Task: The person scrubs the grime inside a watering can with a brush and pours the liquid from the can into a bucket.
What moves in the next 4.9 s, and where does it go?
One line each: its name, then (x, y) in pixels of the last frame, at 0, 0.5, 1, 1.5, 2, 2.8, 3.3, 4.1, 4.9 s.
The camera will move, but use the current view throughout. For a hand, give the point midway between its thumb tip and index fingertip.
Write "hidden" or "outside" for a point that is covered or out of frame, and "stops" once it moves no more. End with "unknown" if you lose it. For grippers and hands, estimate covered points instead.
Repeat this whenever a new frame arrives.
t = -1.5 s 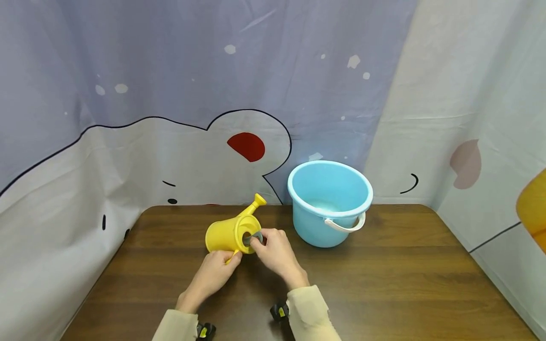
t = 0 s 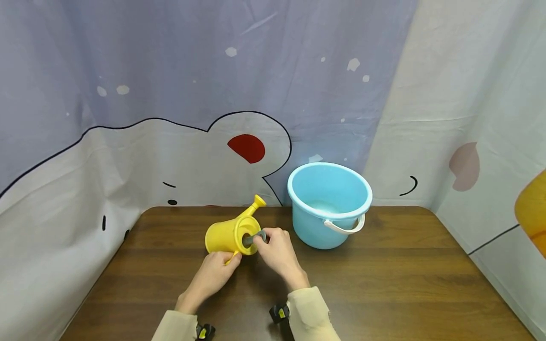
right hand: (261, 241) (263, 242) (264, 239) (254, 236) (252, 235) (250, 237) (250, 239) (253, 234) (251, 235)

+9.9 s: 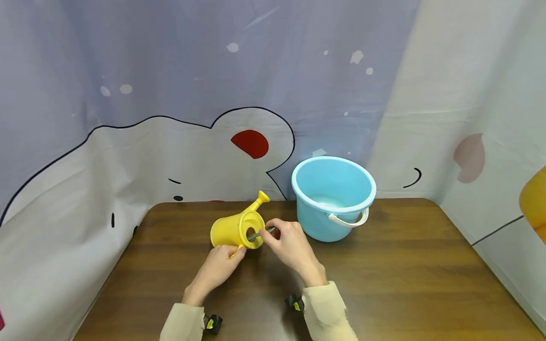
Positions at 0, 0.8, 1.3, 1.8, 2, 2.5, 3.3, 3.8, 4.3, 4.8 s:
right hand: (263, 229) (257, 232) (256, 230) (257, 229) (252, 235) (258, 228) (257, 230) (259, 229) (253, 235) (260, 227)

